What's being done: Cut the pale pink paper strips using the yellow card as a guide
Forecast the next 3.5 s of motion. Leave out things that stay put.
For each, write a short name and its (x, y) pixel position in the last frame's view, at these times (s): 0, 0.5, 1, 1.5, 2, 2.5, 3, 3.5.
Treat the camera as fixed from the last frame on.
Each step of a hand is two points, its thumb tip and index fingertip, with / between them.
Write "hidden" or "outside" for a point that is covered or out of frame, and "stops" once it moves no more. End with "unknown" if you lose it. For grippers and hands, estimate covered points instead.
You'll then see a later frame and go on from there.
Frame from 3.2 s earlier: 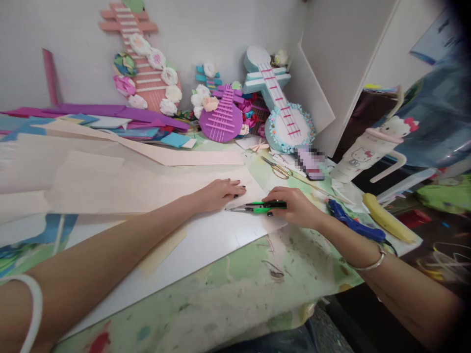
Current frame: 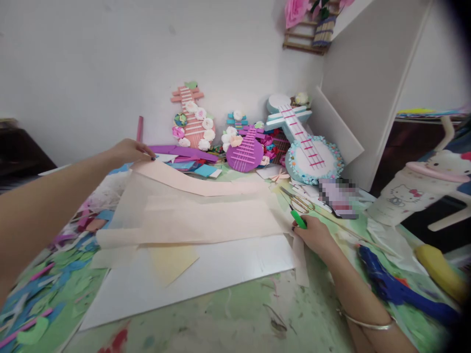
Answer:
green and black utility knife: (297, 218) (294, 213) (300, 213) (285, 226) (284, 226) (291, 220) (313, 219) (297, 214)
large pale pink paper sheet: (188, 204) (185, 218) (188, 222) (191, 223) (200, 227) (186, 217) stops
wide pale pink paper strip: (202, 220) (198, 223) (199, 228) (190, 227) (189, 229) (199, 237) stops
left hand: (156, 153)/(152, 152) (143, 153)/(130, 158) unknown
right hand: (297, 227)/(294, 227) (295, 224)/(294, 221) (299, 222)/(300, 217) (288, 238)/(276, 233) (288, 238)/(276, 233) (289, 233)/(282, 228) (298, 217)/(297, 214) (296, 224)/(298, 217)

